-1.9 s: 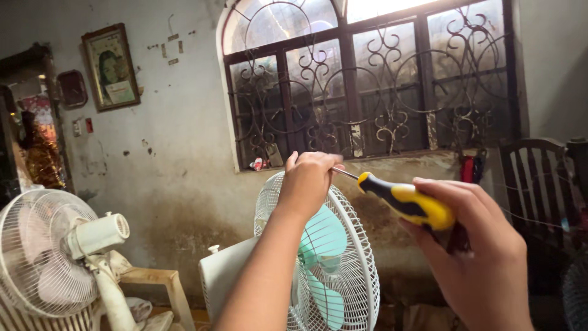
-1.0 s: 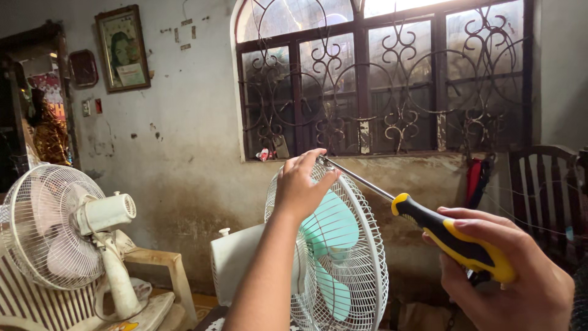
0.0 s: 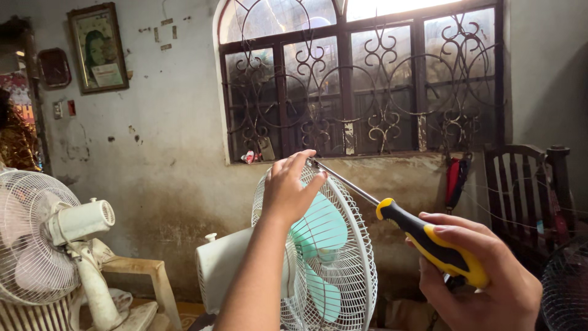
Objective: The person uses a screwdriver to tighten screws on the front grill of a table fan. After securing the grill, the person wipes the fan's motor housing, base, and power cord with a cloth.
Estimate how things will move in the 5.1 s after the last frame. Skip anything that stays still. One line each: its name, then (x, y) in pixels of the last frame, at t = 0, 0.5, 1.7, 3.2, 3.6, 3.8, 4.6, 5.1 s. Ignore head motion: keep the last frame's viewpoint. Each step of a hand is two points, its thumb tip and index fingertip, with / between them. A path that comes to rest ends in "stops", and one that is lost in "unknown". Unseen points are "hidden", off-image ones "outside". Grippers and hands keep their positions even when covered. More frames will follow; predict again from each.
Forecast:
yellow and black screwdriver: (404, 221) (400, 211) (402, 220) (353, 219) (402, 203) (405, 197) (377, 194) (442, 200)
left hand: (325, 175)/(312, 152) (323, 176)/(309, 155) (329, 178)/(322, 160) (322, 166)/(315, 162) (321, 165)/(308, 140) (319, 164)/(306, 143) (321, 169)/(313, 147) (319, 169)/(311, 148)
right hand: (424, 257)/(438, 223) (421, 246)/(436, 213) (434, 238)/(436, 242) (376, 278)/(363, 253) (420, 223)/(436, 202) (422, 218)/(433, 201) (393, 222)/(409, 203) (472, 217)/(482, 202)

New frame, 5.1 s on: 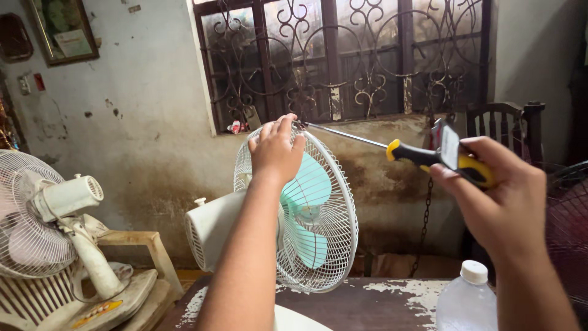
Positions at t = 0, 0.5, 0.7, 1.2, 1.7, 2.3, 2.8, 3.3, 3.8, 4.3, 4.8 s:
yellow and black screwdriver: (412, 154) (405, 157) (401, 157) (400, 157) (389, 157) (388, 157) (390, 154) (395, 149) (392, 149) (391, 159) (397, 146)
right hand: (437, 167)/(447, 153) (429, 172)/(439, 158) (423, 173)/(434, 157) (421, 173)/(432, 154) (424, 193)/(421, 151) (402, 165)/(417, 146) (417, 158)/(437, 147) (424, 175)/(447, 145) (417, 160)/(460, 141) (416, 180)/(437, 162) (428, 159)/(444, 141)

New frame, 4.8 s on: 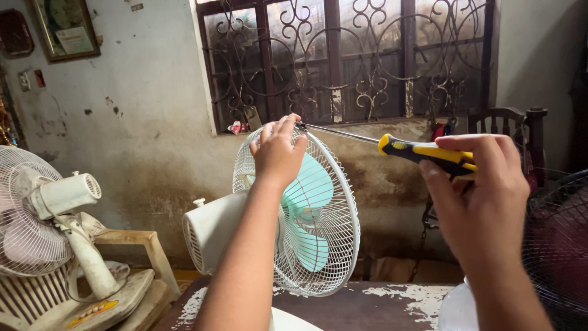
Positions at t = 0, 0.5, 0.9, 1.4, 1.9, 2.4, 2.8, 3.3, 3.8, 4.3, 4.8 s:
yellow and black screwdriver: (400, 149) (396, 162) (395, 157) (389, 175) (389, 155) (391, 153) (392, 145) (392, 147) (401, 152) (390, 153) (390, 145)
left hand: (303, 138)/(297, 118) (319, 139)/(292, 119) (316, 138)/(292, 119) (311, 140)/(295, 118) (314, 139)/(294, 118) stops
right hand: (430, 163)/(446, 145) (426, 186)/(444, 140) (422, 184)/(433, 154) (441, 163)/(411, 159) (420, 180)/(420, 146) (417, 166)/(450, 148) (425, 165)/(433, 142) (418, 174)/(420, 147) (419, 177)/(461, 136) (407, 159)/(434, 144) (422, 167)/(441, 139)

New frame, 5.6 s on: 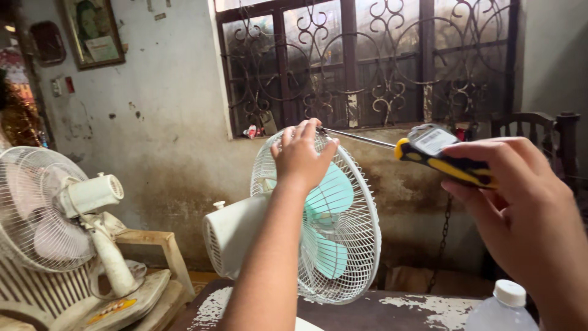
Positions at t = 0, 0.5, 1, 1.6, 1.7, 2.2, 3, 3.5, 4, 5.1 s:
yellow and black screwdriver: (416, 154) (417, 157) (419, 158) (419, 153) (423, 158) (412, 151) (413, 152) (417, 153) (417, 157) (410, 172)
right hand: (452, 182)/(457, 153) (447, 184)/(480, 148) (451, 171)/(480, 163) (459, 153)/(489, 151) (471, 157)/(493, 163) (445, 171)/(466, 142) (444, 159)/(476, 142) (448, 178)/(473, 146) (443, 181)/(464, 147) (433, 192)/(444, 173)

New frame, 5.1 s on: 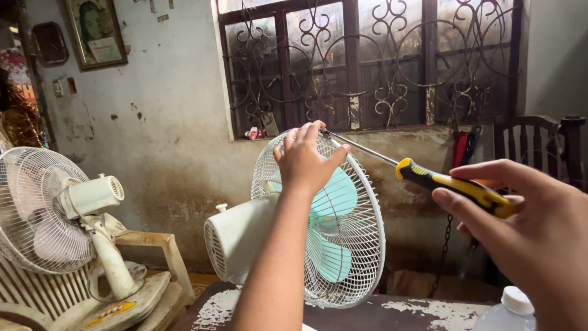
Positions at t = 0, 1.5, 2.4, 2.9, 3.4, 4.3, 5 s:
yellow and black screwdriver: (421, 176) (415, 191) (371, 216) (356, 231) (354, 233) (378, 263) (379, 264)
white table fan with teal blades: (311, 232) (305, 241) (295, 244) stops
left hand: (348, 149)/(321, 123) (244, 182)/(256, 163) (268, 142)/(263, 143) (261, 145)/(268, 145) (283, 203)/(240, 145) (281, 206)/(245, 138) (277, 211)/(256, 139)
right hand: (445, 197)/(456, 177) (428, 213)/(421, 189) (358, 232)/(361, 226) (331, 225)/(344, 235) (322, 238)/(344, 221) (357, 253)/(357, 253) (355, 258)/(358, 252)

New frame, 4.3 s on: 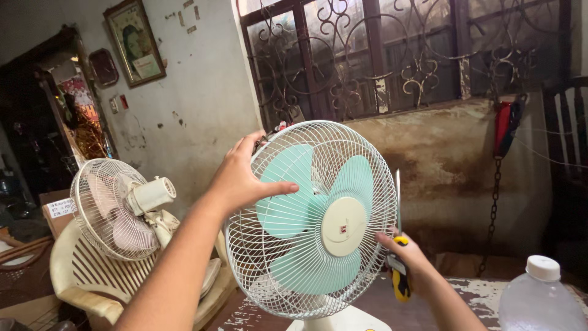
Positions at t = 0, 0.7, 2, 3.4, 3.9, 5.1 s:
yellow and black screwdriver: (401, 246) (402, 247) (392, 267) (406, 126) (397, 141) (399, 136)
white table fan with teal blades: (312, 228) (311, 229) (315, 231) (309, 214) (306, 207) (311, 210)
left hand: (294, 192)/(259, 133) (291, 196)/(268, 133) (293, 188)/(268, 130) (346, 153)/(314, 113) (344, 144)/(315, 113) (330, 127)/(319, 108)
right hand: (378, 237)/(380, 238) (377, 242)/(380, 237) (381, 234)/(379, 249) (424, 146)/(427, 111) (414, 163)/(410, 122) (411, 176)/(415, 135)

